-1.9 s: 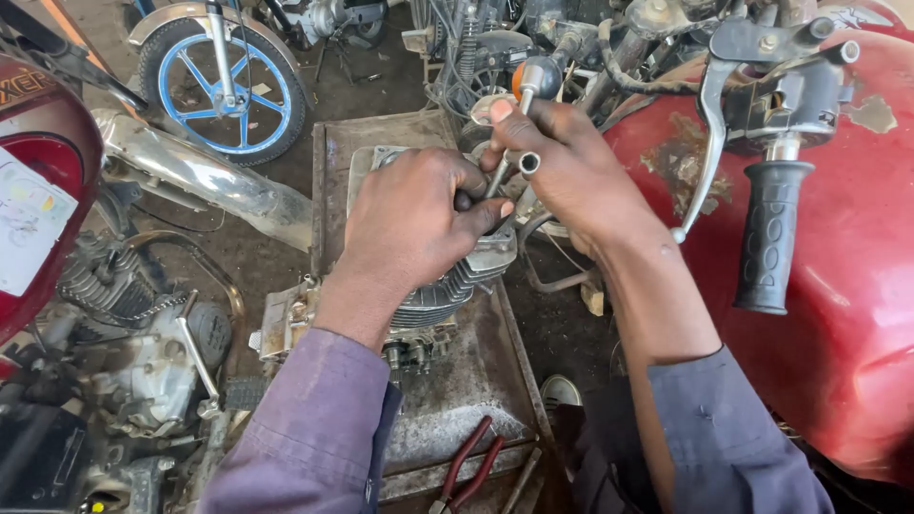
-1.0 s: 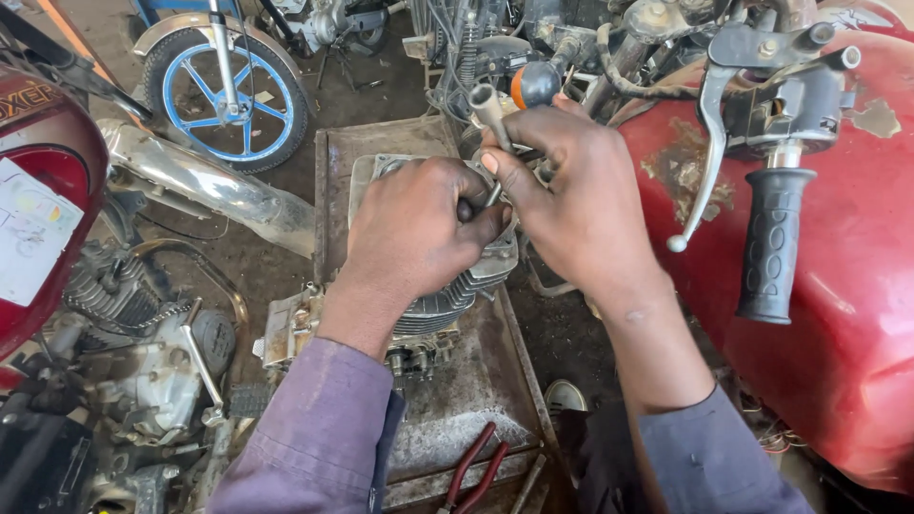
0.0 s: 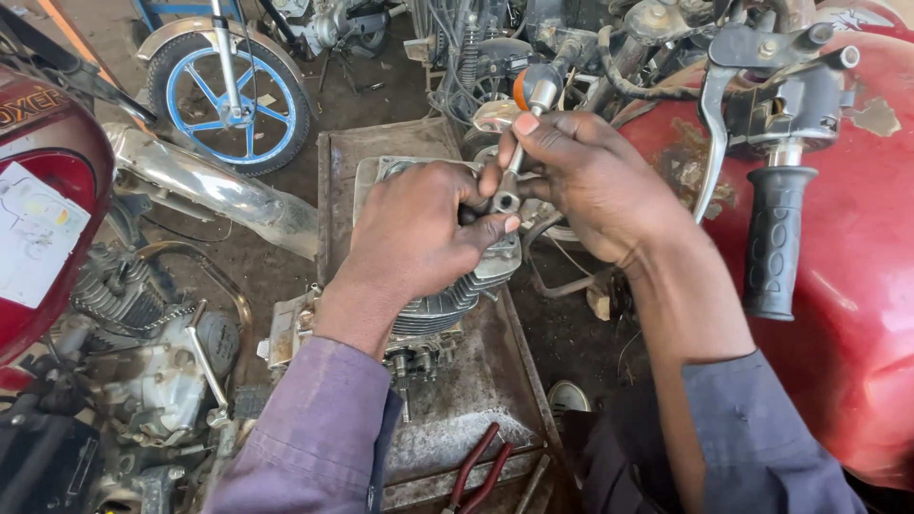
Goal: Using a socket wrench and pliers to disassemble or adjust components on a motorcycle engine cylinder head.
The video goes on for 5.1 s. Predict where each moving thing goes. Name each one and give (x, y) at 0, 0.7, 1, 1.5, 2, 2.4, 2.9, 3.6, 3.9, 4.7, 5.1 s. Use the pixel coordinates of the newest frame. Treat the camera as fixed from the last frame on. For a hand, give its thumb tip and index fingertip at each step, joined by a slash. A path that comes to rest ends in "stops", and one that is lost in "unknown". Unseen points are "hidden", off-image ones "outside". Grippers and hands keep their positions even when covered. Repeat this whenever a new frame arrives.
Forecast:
Y-shaped socket wrench: (513, 168) (501, 183) (511, 173) (510, 177) (505, 178) (542, 170) (534, 181) (497, 178) (530, 175) (519, 177) (532, 187)
left hand: (512, 224)/(469, 226) (477, 229)/(462, 224) (514, 229)/(481, 233) (516, 233)/(475, 212) (512, 231)/(486, 225) (523, 230)/(498, 224) (519, 234)/(485, 226) (494, 223)/(474, 226) (516, 229)/(491, 215) (490, 226)/(469, 234) (520, 229)/(494, 217)
right hand: (513, 116)/(498, 165) (481, 178)/(470, 171) (565, 166)/(553, 135) (483, 162)/(454, 158) (474, 171)/(520, 199) (591, 171)/(558, 142) (513, 151)/(488, 143) (521, 193)/(493, 135) (569, 129)/(520, 138) (503, 184)/(466, 140) (551, 131)/(489, 119)

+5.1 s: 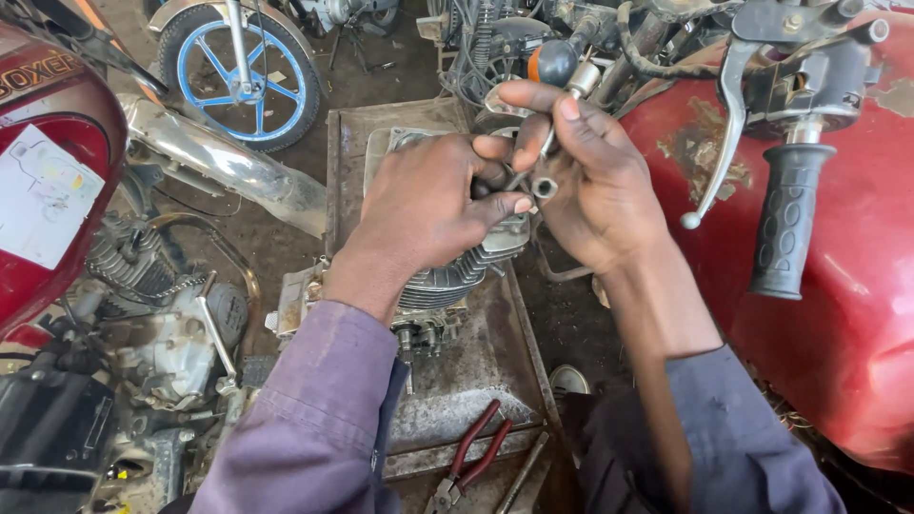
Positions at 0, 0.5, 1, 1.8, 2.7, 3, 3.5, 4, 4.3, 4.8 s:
Y-shaped socket wrench: (543, 160) (531, 162) (520, 150) (522, 156) (521, 146) (524, 155) (533, 168) (534, 152) (521, 143) (531, 151)
left hand: (529, 205)/(504, 194) (528, 210)/(494, 215) (487, 204)/(485, 187) (527, 201)/(487, 189) (527, 197)/(489, 204) (528, 205)/(499, 187) (531, 212)/(500, 208) (486, 208)/(479, 197) (515, 200)/(485, 207) (511, 208)/(482, 205)
right hand: (565, 102)/(503, 90) (506, 139)/(487, 118) (505, 153)/(490, 129) (502, 138)/(481, 133) (558, 158)/(540, 130) (557, 115)/(516, 113) (504, 148)/(492, 157) (493, 164)/(490, 151) (563, 143)/(522, 120) (525, 91)/(500, 129)

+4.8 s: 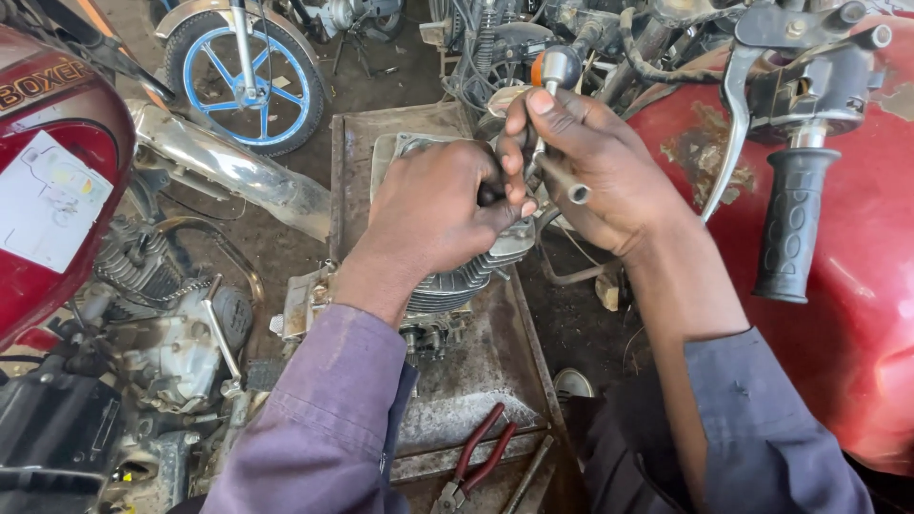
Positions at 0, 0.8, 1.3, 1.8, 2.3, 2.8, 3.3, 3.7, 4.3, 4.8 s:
Y-shaped socket wrench: (540, 154) (518, 145) (563, 170) (578, 188) (508, 299) (487, 319) (497, 325) stops
red-handled pliers: (470, 468) (470, 468) (470, 468) (470, 468) (470, 468) (470, 468) (460, 476) (456, 436) (465, 259) (459, 264)
left hand: (517, 211)/(489, 208) (522, 211)/(502, 207) (528, 212)/(509, 206) (541, 261)/(523, 160) (549, 194)/(515, 136) (536, 209)/(509, 136) (532, 215)/(512, 128) (532, 192)/(499, 117) (519, 182)/(493, 123) (513, 195)/(486, 132)
right hand: (533, 95)/(509, 132) (502, 128)/(537, 143) (549, 129)/(536, 195) (637, 100)/(589, 149) (509, 285)/(505, 278) (489, 315)/(482, 319) (496, 473)/(447, 444) (482, 438)/(470, 442) (457, 365)/(420, 315) (486, 342)/(450, 307)

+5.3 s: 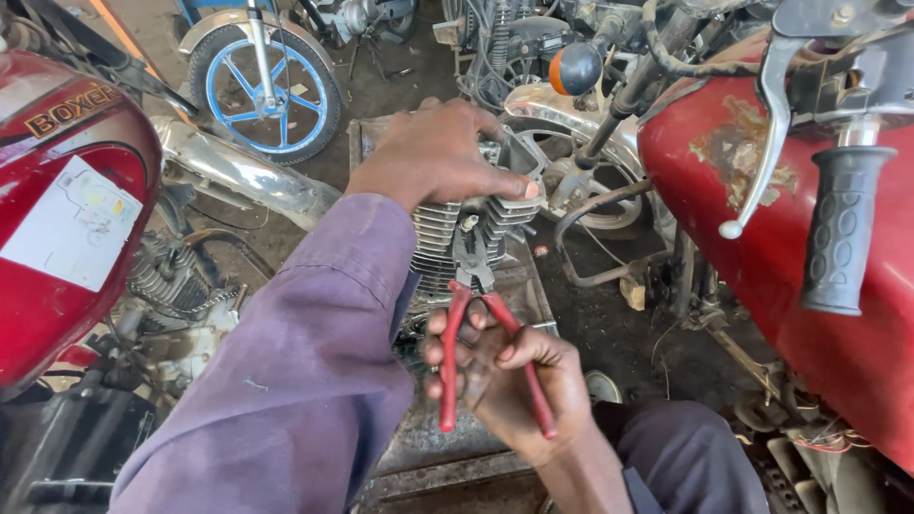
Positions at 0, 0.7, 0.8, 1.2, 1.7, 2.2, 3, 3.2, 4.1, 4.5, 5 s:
red-handled pliers: (477, 307) (474, 306) (487, 305) (462, 310) (446, 313) (477, 304) (546, 306) (518, 309) (570, 310) (541, 300) (543, 290)
right hand: (504, 353)/(453, 305) (486, 345)/(452, 293) (519, 346)/(467, 303) (468, 359)/(470, 327) (454, 354)/(442, 295) (461, 349)/(449, 305) (518, 355)/(481, 316) (455, 358)/(445, 303) (506, 364)/(500, 342) (499, 358)/(479, 315) (476, 353)/(480, 332)

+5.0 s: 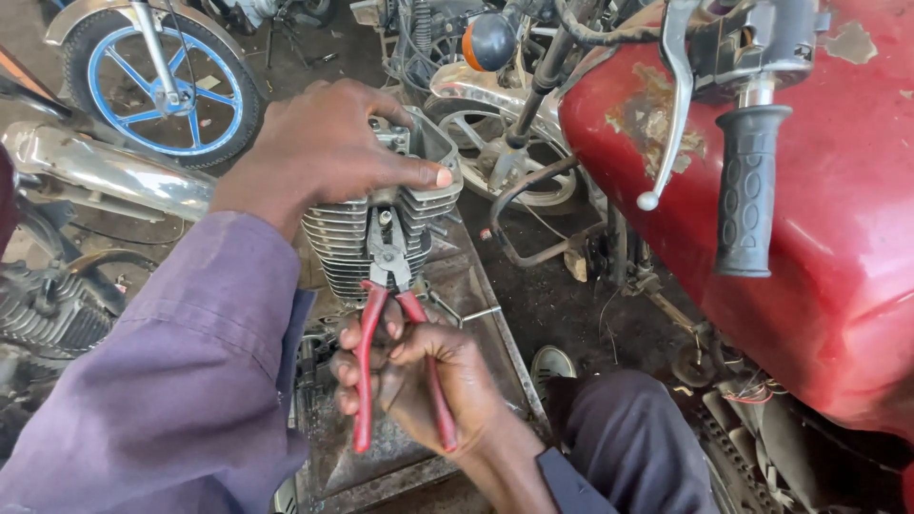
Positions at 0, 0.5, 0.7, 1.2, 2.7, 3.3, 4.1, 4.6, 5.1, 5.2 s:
red-handled pliers: (390, 307) (385, 307) (420, 302) (418, 294) (408, 302) (411, 300) (383, 306) (381, 309) (376, 308) (387, 311)
left hand: (452, 181)/(408, 124) (440, 182)/(413, 123) (448, 175)/(395, 103) (424, 129)/(389, 114) (417, 136)/(384, 116) (418, 134)/(387, 121) (413, 135)/(387, 127) stops
right hand: (394, 360)/(397, 336) (390, 358)/(394, 336) (446, 345)/(390, 301) (444, 335)/(396, 292) (427, 345)/(394, 308) (422, 338)/(383, 301) (385, 351)/(359, 296) (384, 355)/(373, 326) (379, 359)/(380, 337) (389, 358)/(367, 312)

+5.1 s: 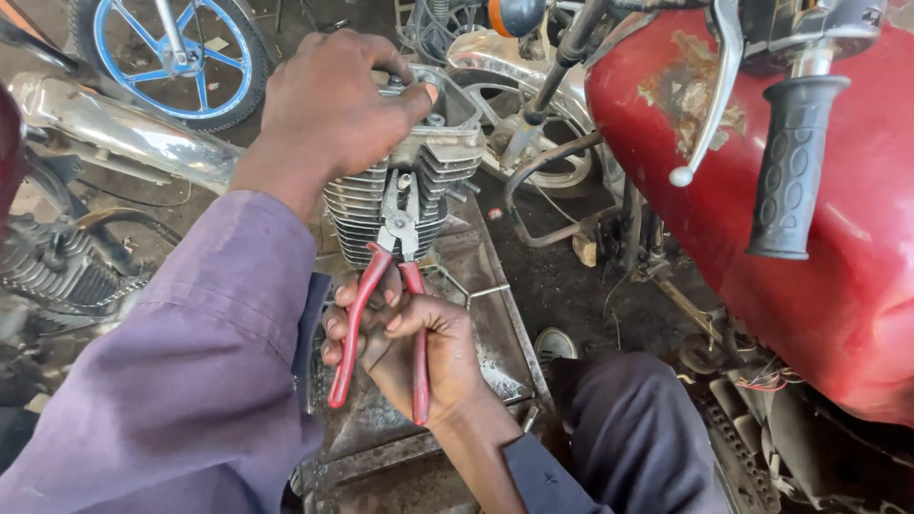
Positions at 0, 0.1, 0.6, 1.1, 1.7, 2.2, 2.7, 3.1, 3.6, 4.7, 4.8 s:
red-handled pliers: (393, 274) (403, 278) (401, 272) (395, 273) (394, 259) (400, 255) (401, 264) (444, 257) (443, 258) (430, 256) (441, 251)
left hand: (432, 95)/(410, 86) (435, 99)/(414, 92) (428, 89)/(415, 89) (431, 93)/(413, 90) (435, 83)/(412, 78) (435, 75)/(408, 74) (433, 79)/(411, 82) (433, 76)/(409, 76) (433, 76)/(411, 73) (433, 73)/(409, 75) (433, 68)/(407, 71)
right hand: (393, 326)/(395, 304) (403, 326)/(383, 279) (407, 323)/(408, 300) (400, 324)/(399, 302) (397, 309)/(373, 252) (398, 305)/(386, 278) (390, 311)/(397, 297) (466, 303)/(433, 284) (463, 303)/(437, 282) (440, 308)/(421, 273) (461, 296)/(434, 270)

